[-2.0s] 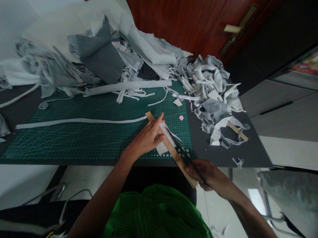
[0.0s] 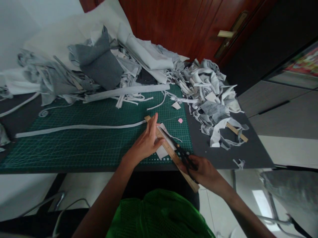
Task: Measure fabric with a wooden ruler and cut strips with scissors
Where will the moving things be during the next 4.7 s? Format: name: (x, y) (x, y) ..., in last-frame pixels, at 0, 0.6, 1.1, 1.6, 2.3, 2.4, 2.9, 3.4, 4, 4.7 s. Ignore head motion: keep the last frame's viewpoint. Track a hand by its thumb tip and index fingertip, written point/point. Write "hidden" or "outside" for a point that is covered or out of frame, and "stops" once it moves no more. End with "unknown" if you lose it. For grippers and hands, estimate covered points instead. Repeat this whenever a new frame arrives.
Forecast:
wooden ruler: (170, 151) (170, 151) (171, 152) (170, 152) (172, 153) (172, 153) (172, 153) (172, 153) (171, 152) (153, 128)
black scissors: (180, 150) (180, 151) (181, 151) (179, 148) (177, 144) (176, 144) (176, 146) (174, 149) (208, 143) (187, 123)
white fabric rectangle: (163, 146) (163, 146) (164, 146) (163, 146) (164, 146) (164, 146) (164, 146) (163, 146) (163, 146) (149, 131)
long grey fabric strip: (82, 127) (82, 127) (82, 127) (82, 127) (82, 127) (82, 127) (82, 127) (82, 127) (82, 127) (68, 133)
thin white fabric offcut: (175, 138) (175, 138) (175, 138) (175, 138) (175, 138) (175, 138) (175, 138) (175, 138) (175, 138) (171, 127)

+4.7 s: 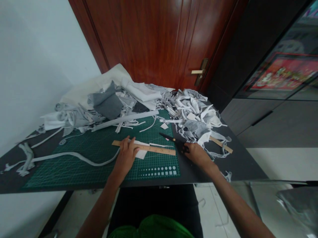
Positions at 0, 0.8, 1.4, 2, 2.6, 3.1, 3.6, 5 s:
wooden ruler: (144, 147) (143, 148) (145, 141) (149, 136) (149, 136) (149, 136) (151, 137) (146, 153)
black scissors: (176, 141) (172, 133) stops
white fabric rectangle: (141, 150) (135, 150) (133, 151) (135, 155) (141, 152) (145, 152) (140, 153) (149, 158)
thin white fabric offcut: (159, 145) (163, 138) stops
left hand: (138, 148)/(136, 139) (132, 163)/(136, 158) (135, 169)/(138, 158) (120, 167)/(123, 159) (134, 154)/(132, 145) (135, 159)/(143, 148) (143, 159)/(136, 151) (144, 169)/(145, 160)
right hand: (187, 152)/(184, 150) (185, 138)/(178, 135) (155, 145)/(153, 143) (145, 154)/(146, 149) (156, 147)/(154, 156) (174, 152)/(169, 146) (171, 145)/(171, 140) (168, 165)/(165, 159)

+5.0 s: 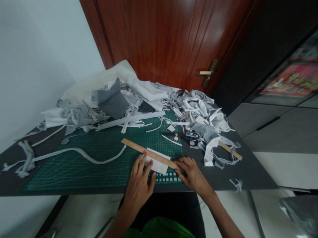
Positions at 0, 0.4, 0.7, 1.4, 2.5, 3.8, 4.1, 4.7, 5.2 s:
wooden ruler: (153, 155) (152, 155) (153, 155) (151, 115) (163, 159) (163, 155) stops
left hand: (152, 173)/(153, 163) (153, 172)/(154, 160) (154, 172)/(154, 160) (148, 140)/(151, 138) (151, 165)/(149, 151) (156, 167)/(157, 153) stops
right hand: (177, 169)/(173, 163) (179, 168)/(175, 162) (179, 168)/(177, 162) (185, 162)/(188, 144) (182, 173)/(179, 165) (182, 167)/(179, 160) (182, 168)/(180, 161) (183, 159)/(181, 154) (177, 137)/(179, 140)

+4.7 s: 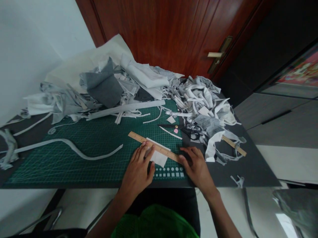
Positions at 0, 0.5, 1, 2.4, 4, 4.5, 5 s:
wooden ruler: (159, 149) (158, 149) (159, 149) (162, 149) (162, 150) (160, 147) (166, 135)
pink tailor's chalk: (176, 131) (175, 132) (174, 133) hidden hidden (180, 138) (180, 138)
left hand: (152, 161)/(155, 146) (151, 162)/(155, 146) (151, 162)/(155, 146) (151, 163)/(154, 148) (156, 185)/(163, 182) unknown
right hand: (181, 154)/(179, 148) (176, 130)/(178, 132) (175, 130)/(175, 132) (149, 139)/(151, 141) (177, 141)/(176, 137) (180, 162)/(177, 154) (185, 143)/(183, 140)

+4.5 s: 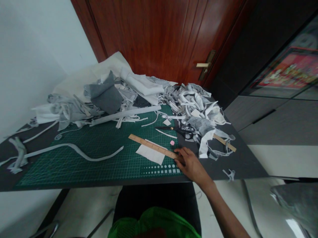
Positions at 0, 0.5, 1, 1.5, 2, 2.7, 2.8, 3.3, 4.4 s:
wooden ruler: (158, 148) (163, 137) (164, 137) (164, 142) (159, 152) (159, 153) (159, 153) (159, 154) (161, 155)
white fabric rectangle: (152, 153) (152, 153) (153, 151) (154, 154) (156, 156) stops
right hand: (177, 160)/(174, 153) (181, 143)/(179, 140) (180, 144)/(181, 139) (181, 155)/(179, 149) (172, 167)/(172, 161) (173, 168)/(172, 160) (173, 169)/(172, 160) (174, 169)/(172, 161) (186, 152)/(181, 145)

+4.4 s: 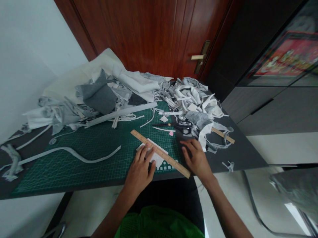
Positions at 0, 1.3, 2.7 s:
wooden ruler: (160, 153) (160, 154) (182, 167)
black scissors: (173, 126) (206, 148) (202, 180)
white fabric rectangle: (155, 155) (155, 154) (173, 162)
left hand: (154, 161)/(156, 149) (155, 162)/(157, 151) (172, 167)/(177, 147)
right hand: (184, 148)/(179, 141) (200, 165)/(200, 165) (191, 196)/(195, 204)

